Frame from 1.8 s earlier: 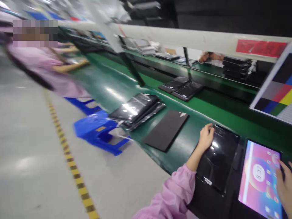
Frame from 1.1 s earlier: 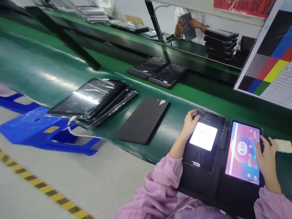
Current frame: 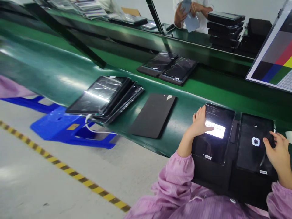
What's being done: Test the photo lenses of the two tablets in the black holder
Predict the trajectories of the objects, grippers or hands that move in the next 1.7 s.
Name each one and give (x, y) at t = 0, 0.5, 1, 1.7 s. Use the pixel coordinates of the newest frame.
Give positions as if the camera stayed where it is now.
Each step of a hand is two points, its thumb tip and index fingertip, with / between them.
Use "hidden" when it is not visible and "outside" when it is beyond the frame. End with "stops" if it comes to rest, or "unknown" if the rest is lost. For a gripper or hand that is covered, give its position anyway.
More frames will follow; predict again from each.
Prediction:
left hand: (214, 128)/(206, 105) (212, 128)/(204, 107) (205, 146)/(199, 122) (207, 149)/(201, 124)
right hand: (265, 138)/(270, 133) (265, 138)/(271, 131) (260, 142)/(270, 133) (256, 141)/(269, 132)

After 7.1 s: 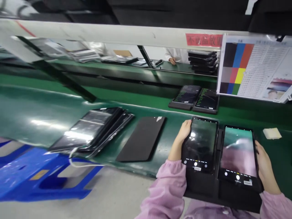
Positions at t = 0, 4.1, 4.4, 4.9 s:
black tablet with plastic film: (201, 144) (198, 150) (202, 147) (202, 147)
left hand: (191, 118)/(194, 122) (180, 147)/(185, 146) (190, 159)/(195, 150) (203, 176)/(207, 175)
right hand: (257, 144)/(254, 140) (254, 169)/(264, 149) (253, 172)/(261, 148) (262, 158)/(272, 139)

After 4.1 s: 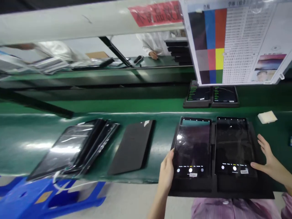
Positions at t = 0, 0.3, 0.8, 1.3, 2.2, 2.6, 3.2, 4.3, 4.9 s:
small white sponge pad: (267, 117) (267, 117) (267, 117) (264, 120) (256, 144) (252, 142) (209, 146) (275, 144) (275, 144)
left hand: (170, 150)/(177, 147) (181, 161)/(185, 152) (198, 175)/(202, 172) (214, 175)/(219, 168) (233, 175)/(235, 169) (192, 172)/(197, 167) (189, 177)/(193, 172) (188, 131)/(188, 122) (200, 123)/(202, 123)
right hand: (249, 158)/(258, 135) (248, 161)/(255, 135) (257, 146)/(266, 125) (268, 124)/(260, 115) (254, 149)/(253, 137) (251, 148)/(249, 135) (213, 150)/(208, 140) (243, 160)/(242, 136) (245, 127)/(248, 118)

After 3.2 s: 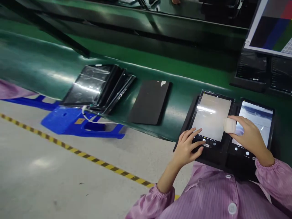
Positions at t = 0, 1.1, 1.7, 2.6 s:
small white sponge pad: (230, 125) outside stops
left hand: (200, 145)/(204, 143) (206, 104)/(209, 95) (222, 99)/(221, 100) (224, 164)/(230, 153)
right hand: (230, 130)/(228, 119) (254, 148)/(263, 127) (269, 119)/(274, 111) unknown

